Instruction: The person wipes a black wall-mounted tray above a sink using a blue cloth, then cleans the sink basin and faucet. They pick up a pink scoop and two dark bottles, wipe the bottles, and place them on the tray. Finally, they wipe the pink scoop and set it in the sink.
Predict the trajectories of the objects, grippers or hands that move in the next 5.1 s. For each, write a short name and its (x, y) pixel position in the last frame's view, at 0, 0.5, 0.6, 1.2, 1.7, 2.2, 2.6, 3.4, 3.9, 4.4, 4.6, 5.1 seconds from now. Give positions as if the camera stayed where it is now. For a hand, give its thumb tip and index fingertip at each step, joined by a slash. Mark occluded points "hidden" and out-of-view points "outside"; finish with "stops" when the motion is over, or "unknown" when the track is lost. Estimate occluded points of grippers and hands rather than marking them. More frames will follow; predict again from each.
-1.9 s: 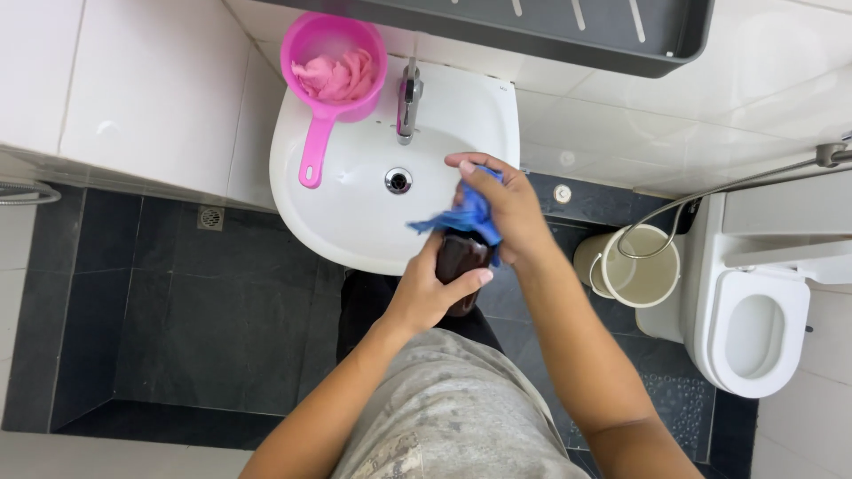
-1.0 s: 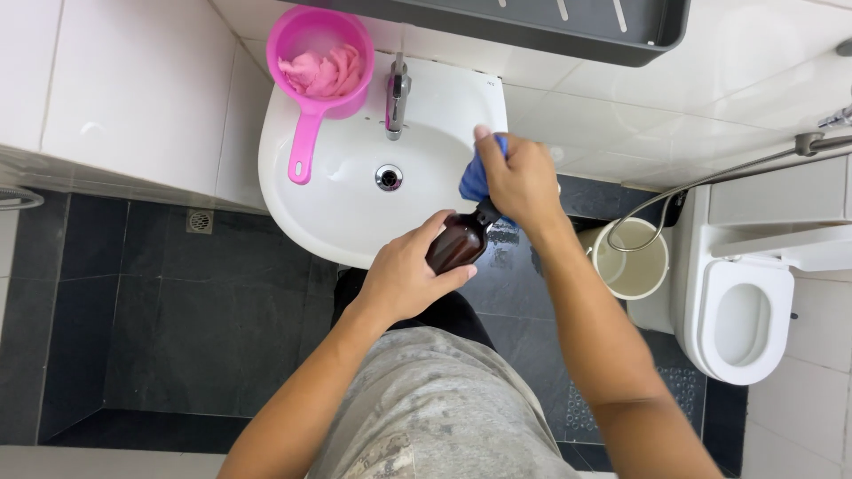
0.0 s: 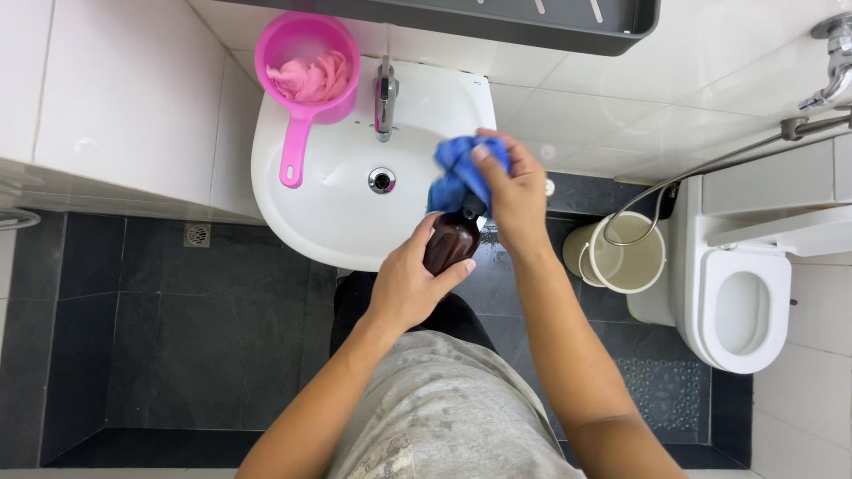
blue striped cloth: (465, 169) (446, 203) (439, 203) (445, 226) (439, 217) (458, 187) (439, 212) (419, 227) (437, 206) (394, 204) (386, 208) (368, 213)
dark brown pump bottle: (453, 242) (450, 259) (439, 261) (399, 215) (418, 224) (429, 230) (422, 221) (403, 206) (412, 210) (361, 62) outside outside
left hand: (471, 268)/(439, 213) (463, 262)/(448, 230) (446, 252)/(453, 245) (427, 227)/(393, 193) (425, 222)/(410, 190) (403, 225)/(405, 195) (413, 230)/(403, 198) (398, 210)/(396, 193) (409, 216)/(389, 188) (388, 99)/(316, 23) outside outside
right hand: (480, 154)/(477, 137) (461, 183)/(448, 183) (460, 192)/(446, 186) (439, 224)/(426, 216) (435, 209)/(425, 166) (458, 169)/(458, 158) (437, 185)/(438, 171) (432, 212)/(435, 192) (448, 196)/(433, 191) (400, 191)/(395, 178) (392, 188)/(388, 181) (371, 191)/(368, 194)

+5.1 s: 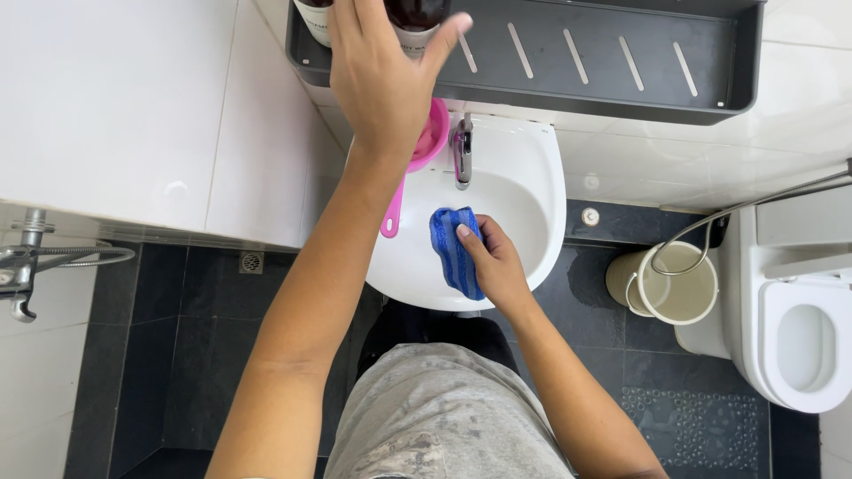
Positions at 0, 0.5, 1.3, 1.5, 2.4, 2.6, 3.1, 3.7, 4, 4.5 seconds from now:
blue striped cloth: (457, 247) (452, 237) (472, 86) (487, 239) (554, 264) (569, 271) (587, 278) (625, 293) (643, 284) (616, 282)
dark brown pump bottle: (418, 17) (424, 36) (429, 31) (422, 38) (422, 38) (422, 38) hidden hidden hidden hidden
dark brown pump bottle: (314, 19) (336, 24) (351, 33) (342, 31) (342, 31) (342, 31) hidden hidden hidden hidden
left hand: (465, 22)/outside (368, 32)/outside (369, 64)/(290, 9) (430, 225)/(435, 207) (518, 250)/(532, 245) (548, 260)/(553, 253) (583, 279)/(573, 250) (597, 300)/(593, 269) (603, 293)/(611, 274) (569, 247)/(586, 253)
right hand: (462, 227)/(455, 228) (454, 221)/(460, 221) (435, 75)/(470, 11) (516, 179)/(510, 180) (560, 283)/(581, 266) (602, 280)/(623, 269) (627, 284)/(579, 280) (663, 297)/(681, 279) (676, 309)/(677, 291) (672, 268)/(649, 267)

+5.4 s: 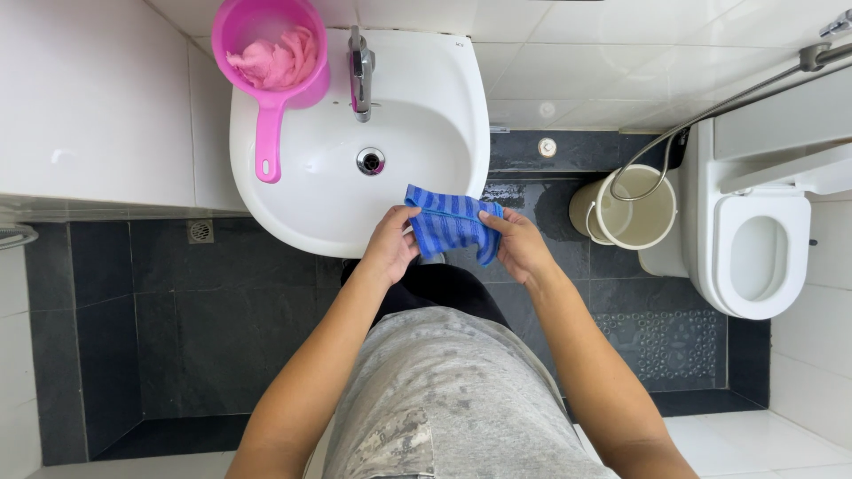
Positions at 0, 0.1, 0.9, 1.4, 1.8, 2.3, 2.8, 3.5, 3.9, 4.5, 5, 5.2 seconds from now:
blue striped cloth: (451, 224) (452, 223) (440, 225) (459, 207) (440, 206) (431, 199) (444, 139) (419, 113) stops
pink plastic scoop: (272, 64) (272, 64) (272, 64) (272, 64) (272, 64) (272, 64) (272, 64) (303, 116) (327, 118) (318, 175) (333, 171) (339, 171)
pink cloth: (273, 60) (273, 60) (273, 60) (273, 60) (273, 60) (273, 60) (273, 60) (285, 108) (311, 109) (310, 176) (319, 164) (324, 162)
left hand: (416, 207)/(412, 211) (415, 214)/(407, 208) (418, 207)/(418, 202) (423, 212)/(421, 180) (410, 203)/(414, 179) (355, 183)/(403, 186) (399, 143)/(394, 120) (298, 205)/(267, 182) (291, 173)/(305, 175) (277, 244)/(287, 249) (289, 246)/(300, 250) (294, 244)/(305, 249)
right hand: (485, 212)/(478, 211) (484, 212)/(478, 210) (473, 212)/(467, 213) (504, 183)/(496, 186) (510, 184)/(491, 182) (477, 179)/(465, 173) (486, 148)/(481, 129) (270, 111)/(256, 87) (284, 125)/(276, 100) (294, 187)/(303, 174) (293, 187)/(305, 171) (276, 173)/(302, 175)

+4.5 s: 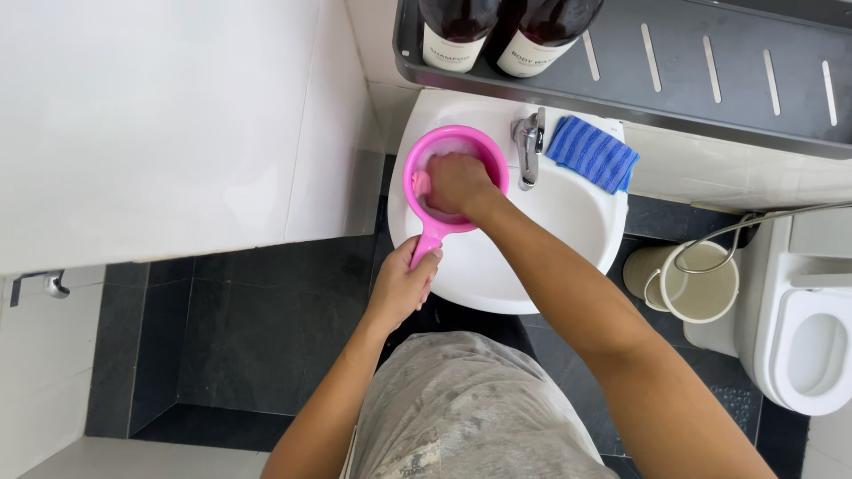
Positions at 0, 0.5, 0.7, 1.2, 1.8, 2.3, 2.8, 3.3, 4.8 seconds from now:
pink plastic scoop: (453, 186) (482, 194) (495, 197) (500, 197) (512, 197) (513, 184) (503, 175) (504, 178) (503, 189)
pink cloth: (425, 182) (453, 181) (470, 183) (504, 223) (503, 220) (491, 184) (481, 168) (476, 168) (477, 201)
left hand: (439, 249)/(441, 255) (455, 254)/(458, 260) (462, 254)/(463, 259) (466, 254)/(466, 261) (474, 254)/(476, 261) (477, 245)/(478, 252) (468, 235)/(470, 243) (470, 237)/(474, 241) (471, 245)/(471, 254)
right hand: (434, 193)/(443, 182) (446, 195)/(458, 182) (445, 181)/(457, 186) (466, 206)/(470, 206) (456, 199)/(454, 200) (459, 187)/(468, 170) (470, 163)/(467, 158) (457, 166)/(452, 147) (450, 216)/(449, 176)

